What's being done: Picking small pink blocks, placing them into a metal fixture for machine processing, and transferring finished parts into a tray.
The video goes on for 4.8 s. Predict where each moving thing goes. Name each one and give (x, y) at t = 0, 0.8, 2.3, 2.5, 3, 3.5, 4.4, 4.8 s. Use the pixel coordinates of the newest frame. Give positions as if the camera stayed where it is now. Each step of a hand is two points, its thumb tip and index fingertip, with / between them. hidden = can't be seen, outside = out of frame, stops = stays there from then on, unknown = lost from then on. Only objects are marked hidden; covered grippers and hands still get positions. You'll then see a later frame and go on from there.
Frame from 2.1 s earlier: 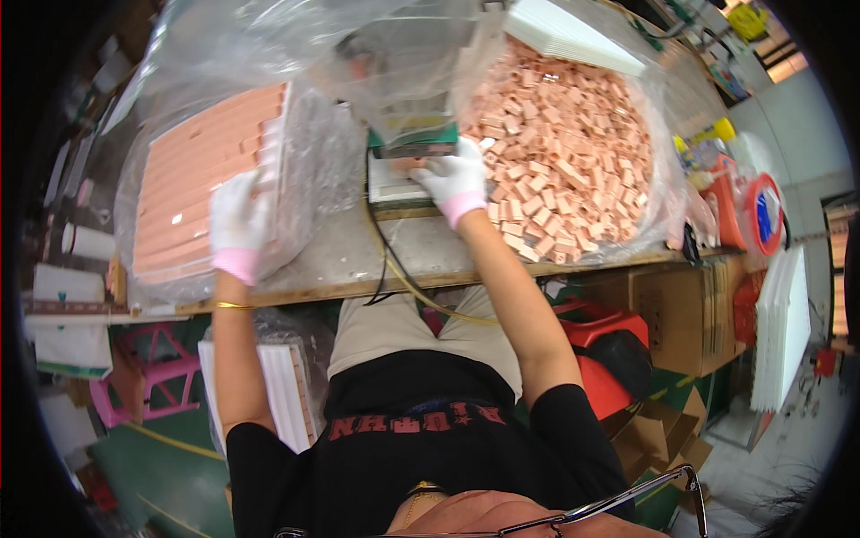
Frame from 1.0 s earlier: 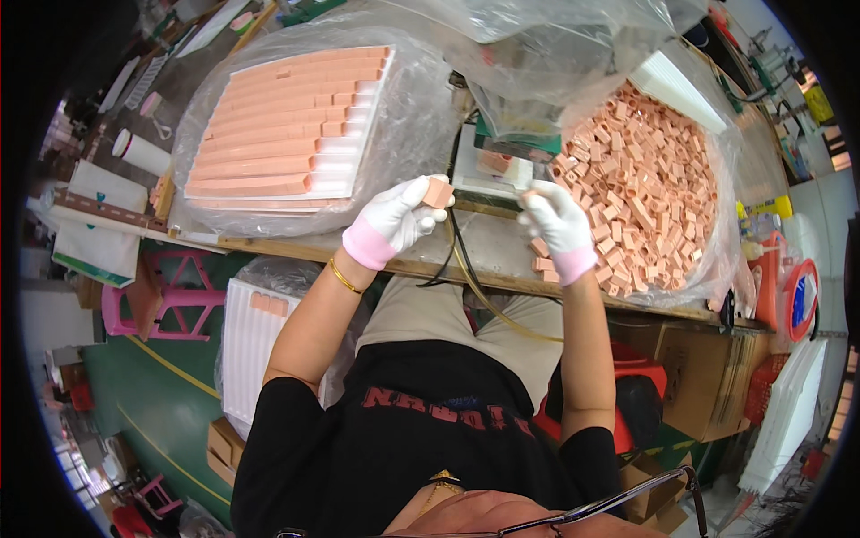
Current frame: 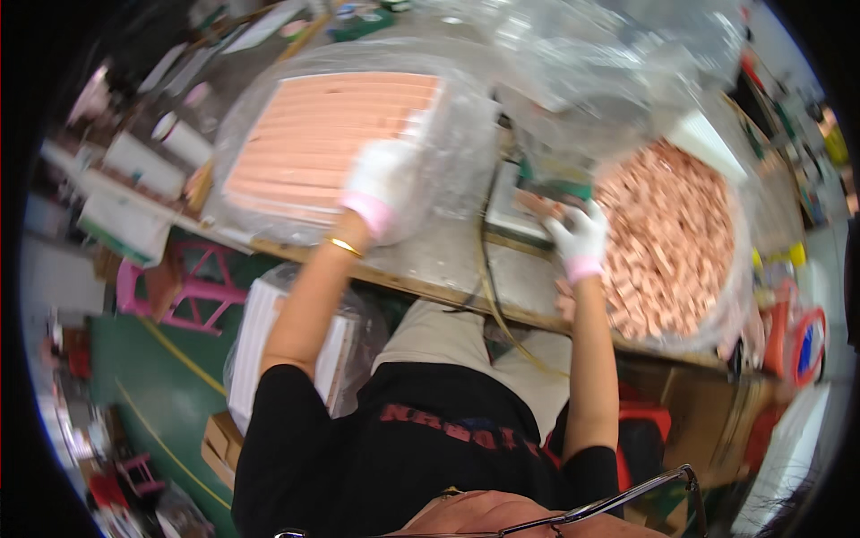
row of pink blocks: hidden hidden (522, 185) (520, 187) (515, 205) (501, 260) (507, 267) (507, 271)
short pink block: hidden (507, 240) (493, 174) (493, 175) (490, 199) hidden hidden hidden
left hand: (415, 172)/(415, 162) (492, 229)/(510, 230) (508, 199)/(500, 164) (508, 196)/(502, 160) (517, 218)/(519, 196) (501, 265)/(511, 257) (507, 277)/(518, 266) (509, 285)/(515, 276)
right hand: (549, 220)/(561, 207) (650, 228)/(655, 220) (525, 200)/(537, 187) (526, 197)/(538, 185) (524, 223)/(530, 206) (517, 278)/(516, 257) (513, 270)/(517, 255) (518, 255)/(520, 262)

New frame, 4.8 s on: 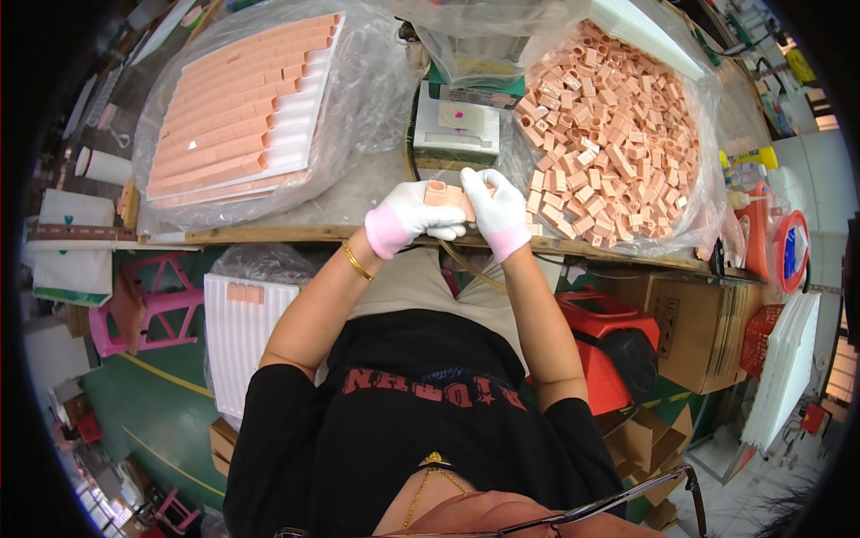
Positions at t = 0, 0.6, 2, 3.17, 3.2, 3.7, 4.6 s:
row of pink blocks: (451, 196) (463, 199) (281, 308) (289, 302) (288, 302) (276, 299) (276, 299)
left hand: (456, 212)/(463, 201) (461, 210)/(471, 192) (296, 310)/(300, 291) (296, 315)/(284, 311) (295, 314)/(284, 310) (253, 295)/(256, 294) (272, 288)/(254, 287)
right hand: (461, 178)/(466, 185) (513, 174)/(473, 175) (295, 299)/(295, 287) (306, 293)/(309, 284) (307, 291)/(310, 282) (297, 299)/(291, 280) (352, 275)/(349, 259)

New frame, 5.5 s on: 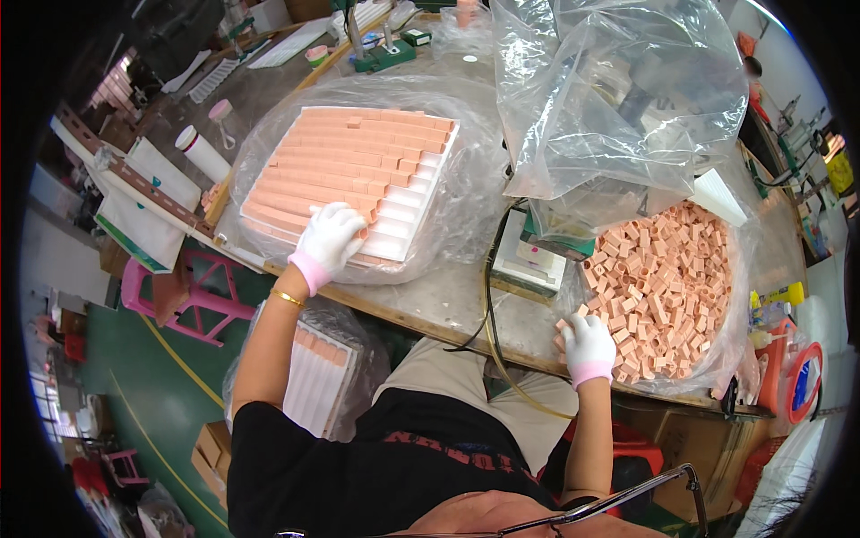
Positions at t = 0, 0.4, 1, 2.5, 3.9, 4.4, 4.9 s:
short pink block: (363, 229) (432, 231) (531, 317) (557, 268) (538, 252) hidden hidden
short pink block: hidden hidden hidden hidden (546, 302) (562, 295) (559, 262)
left hand: (359, 240)/(363, 224) (410, 222)/(436, 215) (525, 329)/(533, 304) (500, 277)/(502, 261) (533, 311)/(546, 288) (518, 292)/(534, 258) (392, 166)/(405, 153)
right hand: (562, 335)/(573, 320) (555, 338)/(565, 323) (565, 311)/(563, 294) (540, 264)/(552, 254) (550, 315)/(559, 296) (549, 300)/(562, 286) (565, 254)/(578, 241)

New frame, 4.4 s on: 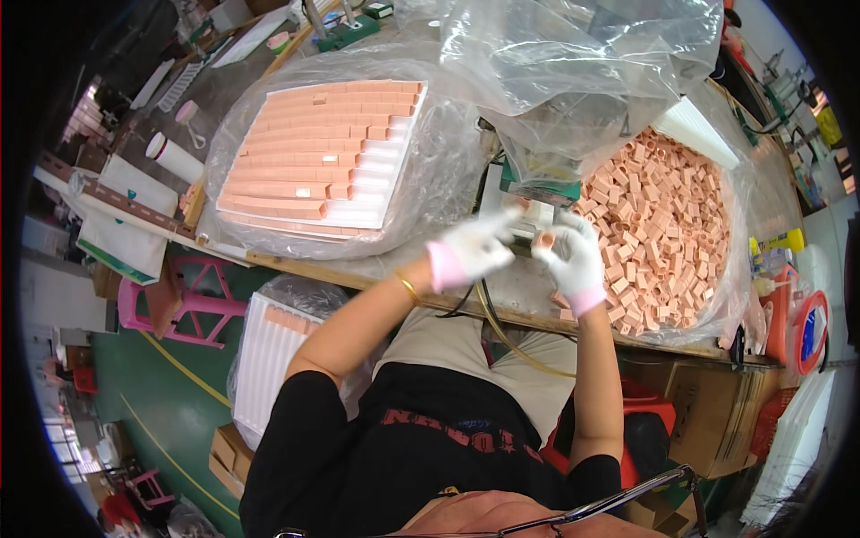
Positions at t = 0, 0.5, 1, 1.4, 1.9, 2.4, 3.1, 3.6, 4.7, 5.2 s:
short pink block: (546, 241) (538, 206) (517, 199) (517, 199) hidden hidden hidden hidden hidden hidden
short pink block: hidden (366, 131) (501, 236) (512, 245) (543, 206) (525, 202) (525, 202) (525, 202) hidden hidden
pink plastic sleeve: hidden hidden (616, 203) (526, 241) hidden hidden hidden hidden hidden hidden
short pink block: hidden hidden hidden hidden hidden (382, 126) (503, 257) (527, 239) (519, 194) (516, 196)
pink plastic sleeve: hidden hidden hidden hidden hidden (625, 224) (522, 260) hidden hidden hidden
row of pink blocks: hidden hidden hidden hidden hidden hidden hidden hidden (456, 234) (474, 258)
left hand: (500, 244)/(513, 207) (353, 136)/(365, 121) (488, 247)/(496, 225) (504, 258)/(516, 234) (389, 126)/(393, 121) (380, 143)/(388, 121) (498, 266)/(510, 243) (507, 255)/(506, 215) (470, 252)/(474, 229) (484, 274)/(488, 251)
right hand: (535, 249)/(547, 233) (546, 200)/(558, 185) (611, 215)/(617, 203) (524, 256)/(531, 227) (537, 217)/(551, 203) (616, 237)/(613, 222) (530, 272)/(527, 248) (528, 251)/(534, 237) (520, 206)/(526, 191) (497, 240)/(503, 222)

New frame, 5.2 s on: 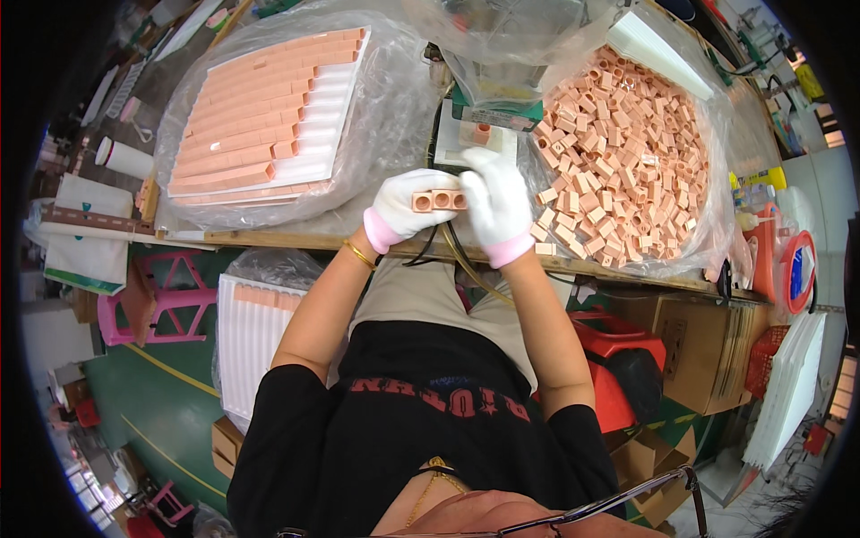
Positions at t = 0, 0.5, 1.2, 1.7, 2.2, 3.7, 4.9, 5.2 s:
row of pink blocks: (441, 200) (438, 209) (414, 256) (246, 311) (256, 312) stops
short pink block: hidden hidden hidden hidden hidden (261, 152) (488, 150) (488, 139)
left hand: (453, 216)/(456, 192) (452, 228)/(457, 207) (424, 279)/(426, 256) (252, 313)/(246, 302) (281, 324)/(271, 316) (262, 168)/(262, 143) (428, 185)/(424, 138) (274, 166)/(278, 144)
right hand: (465, 178)/(469, 158) (495, 145)/(513, 133) (420, 225)/(418, 214) (396, 236)/(390, 221) (404, 243)/(400, 230) (582, 160)/(577, 149) (487, 162)/(497, 151) (497, 139)/(506, 126)

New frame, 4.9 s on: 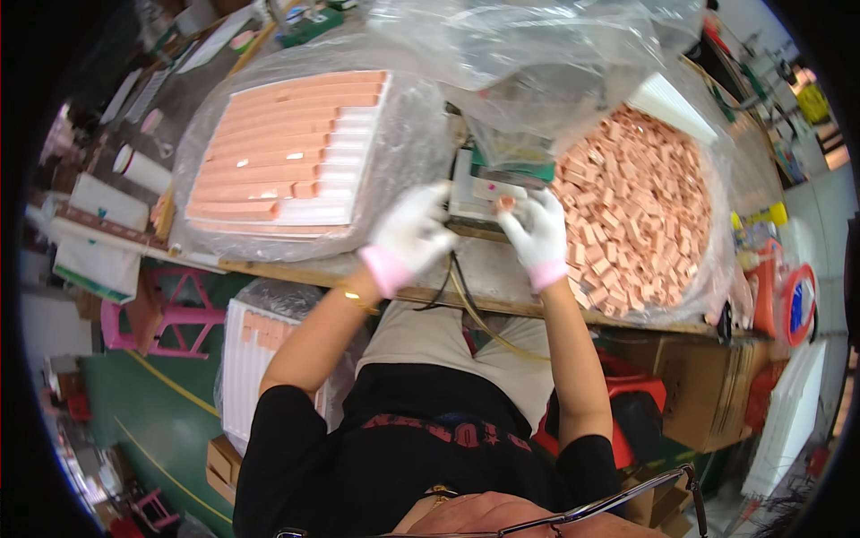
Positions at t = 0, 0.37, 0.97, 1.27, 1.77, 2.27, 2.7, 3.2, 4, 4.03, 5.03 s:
short pink block: (505, 204) (506, 193) (496, 188) (496, 188) (496, 188) (496, 188) (496, 188) (496, 188) (496, 188) (496, 188) hidden
short pink block: hidden (309, 188) (482, 230) (488, 234) (527, 196) (509, 192) (509, 192) (509, 192) (509, 192) (509, 192) hidden
pink plastic sleeve: hidden hidden (519, 219) (500, 232) hidden hidden hidden hidden hidden hidden hidden
short pink block: hidden hidden hidden hidden (322, 161) (353, 164) (489, 229) (517, 244) hidden hidden hidden
short pink block: hidden hidden hidden hidden hidden hidden hidden hidden (320, 140) (328, 139) (526, 212)
left hand: (447, 235)/(446, 189) (300, 199)/(305, 178) (467, 244)/(471, 218) (482, 251)/(489, 225) (317, 176)/(326, 152) (348, 182)/(355, 158) (485, 237)/(494, 219) (501, 244)/(517, 231) (317, 165)/(325, 142) (330, 162)/(338, 139) (488, 214)/(485, 185)
right hand: (504, 214)/(514, 204) (514, 191)/(523, 180) (531, 222)/(528, 202) (500, 246)/(506, 218) (510, 198)/(522, 185) (592, 236)/(600, 232) (526, 244)/(527, 223) (513, 261)/(518, 224) (590, 216)/(606, 205) (596, 218)/(610, 206) (514, 229)/(522, 208)

